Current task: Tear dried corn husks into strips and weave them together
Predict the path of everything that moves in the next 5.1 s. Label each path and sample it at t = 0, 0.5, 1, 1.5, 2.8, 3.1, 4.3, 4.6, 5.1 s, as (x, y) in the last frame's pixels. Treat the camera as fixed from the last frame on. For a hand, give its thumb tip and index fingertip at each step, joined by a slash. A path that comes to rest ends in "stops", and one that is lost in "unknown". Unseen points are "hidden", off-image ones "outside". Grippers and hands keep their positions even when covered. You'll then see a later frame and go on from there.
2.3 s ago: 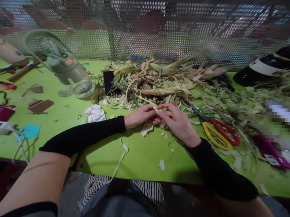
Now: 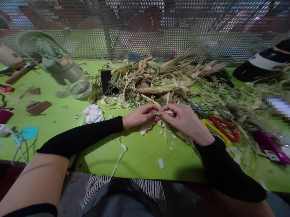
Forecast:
knotted corn husk strips: (160, 112) (156, 107) (159, 110) (162, 107) (159, 100) (159, 102) (157, 98) (157, 99) (158, 101)
left hand: (158, 113)/(158, 115) (159, 113)/(158, 113) (160, 112)/(159, 110) (159, 110)/(161, 107) (161, 101)/(168, 97) (161, 104)/(166, 102) (154, 100)/(163, 99) (158, 104)/(164, 98) (158, 103)/(163, 99)
right hand: (162, 113)/(163, 117) (158, 112)/(156, 114) (162, 108)/(161, 109) (166, 104)/(164, 104) (148, 119)/(155, 128) (166, 98)/(166, 115) (167, 100)/(164, 112) (150, 111)/(156, 119) (153, 119)/(163, 127)

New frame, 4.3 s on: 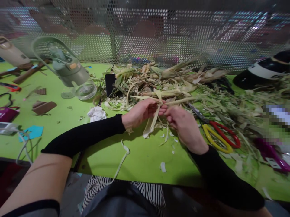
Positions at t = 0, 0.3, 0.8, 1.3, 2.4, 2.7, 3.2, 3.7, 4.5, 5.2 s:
knotted corn husk strips: (160, 103) (160, 103) (162, 106) (162, 108) (165, 110) (166, 109) (169, 113) (168, 114) (165, 113) (163, 110)
left hand: (157, 105)/(166, 104) (161, 109)/(167, 103) (161, 107)/(166, 104) (166, 111)/(168, 110) (163, 108)/(160, 112) (164, 108)/(161, 112) (166, 116)/(164, 115) (165, 116)/(165, 119) (165, 115)/(163, 114) (160, 112)/(162, 114)
right hand: (171, 105)/(167, 117) (153, 115)/(159, 123) (156, 123)/(166, 131) (170, 105)/(173, 115) (167, 106)/(169, 113) (168, 108)/(170, 114) (174, 104)/(175, 110) (170, 107)/(172, 113) (165, 108)/(169, 116) (166, 105)/(166, 114)

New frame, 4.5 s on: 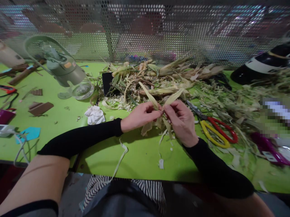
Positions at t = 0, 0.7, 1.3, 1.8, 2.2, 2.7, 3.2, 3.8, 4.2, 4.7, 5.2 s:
knotted corn husk strips: (162, 110) (160, 107) (159, 108) (161, 107) (162, 106) (163, 111) (159, 113) (164, 116) (161, 119) (159, 105) (158, 108)
left hand: (162, 112)/(161, 112) (157, 110)/(159, 111) (156, 109)/(157, 105) (163, 109)/(160, 104) (161, 111)/(162, 111) (166, 116)/(164, 119) (162, 121)/(163, 124) (168, 128)/(166, 133) (167, 135)/(168, 139) (157, 107)/(161, 106) (158, 111)/(157, 110)
right hand: (162, 105)/(166, 113) (163, 102)/(164, 111) (156, 110)/(155, 109) (159, 108)/(159, 109) (164, 105)/(164, 105) (162, 105)/(162, 109) (157, 109)/(157, 113) (158, 111)/(161, 114) (154, 115)/(158, 117) (162, 103)/(163, 104) (160, 108)/(162, 104)

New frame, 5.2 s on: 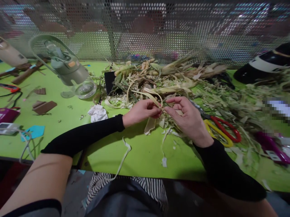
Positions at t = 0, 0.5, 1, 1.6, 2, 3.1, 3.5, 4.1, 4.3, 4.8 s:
left hand: (161, 110)/(160, 109) (161, 108)/(157, 113) (161, 107)/(157, 115) (161, 106)/(160, 113) (162, 104)/(158, 109) (161, 108)/(156, 106) (161, 107)/(157, 111) (160, 109)/(157, 112) (159, 109)/(157, 112) (158, 107)/(156, 110)
right hand: (164, 107)/(165, 103) (163, 108)/(163, 110) (163, 111)/(165, 118) (162, 105)/(165, 107) (161, 107)/(160, 106) (163, 105)/(162, 109) (161, 109)/(159, 105) (162, 110)/(160, 113) stops

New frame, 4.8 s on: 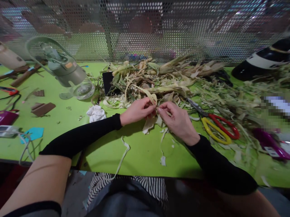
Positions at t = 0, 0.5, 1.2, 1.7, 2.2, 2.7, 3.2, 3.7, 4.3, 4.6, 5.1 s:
left hand: (155, 106)/(153, 109) (153, 107)/(159, 110) (158, 113)/(160, 118) (160, 111)/(161, 116) (154, 101)/(157, 104) (159, 108)/(160, 108) (158, 106)/(160, 107) (161, 107)/(159, 108) (153, 114)/(151, 115) (159, 111)/(154, 115) (159, 107)/(159, 111)
right hand: (158, 109)/(159, 112) (162, 101)/(162, 108) (160, 104)/(161, 108) (157, 106)/(159, 109) (159, 107)/(158, 104) (152, 120)/(144, 120) (154, 115)/(148, 114) (158, 104)/(159, 105) (157, 111)/(155, 111) (157, 109)/(158, 108) (159, 106)/(159, 105)

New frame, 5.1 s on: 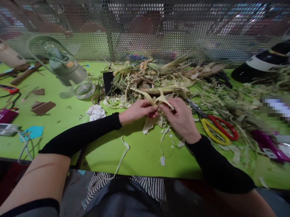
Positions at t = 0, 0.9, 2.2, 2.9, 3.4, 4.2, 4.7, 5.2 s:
knotted corn husk strips: (157, 102) (159, 103) (159, 113) (157, 111) (158, 109) (159, 109) (159, 109) (157, 101)
left hand: (159, 108)/(159, 112) (164, 108)/(161, 114) (160, 116)/(155, 121) (159, 108)/(156, 113) (158, 110)/(158, 114) (157, 117)/(158, 115) (159, 116)/(160, 114) (159, 104)/(155, 101)
right hand: (159, 106)/(160, 106) (161, 110)/(154, 109) unknown

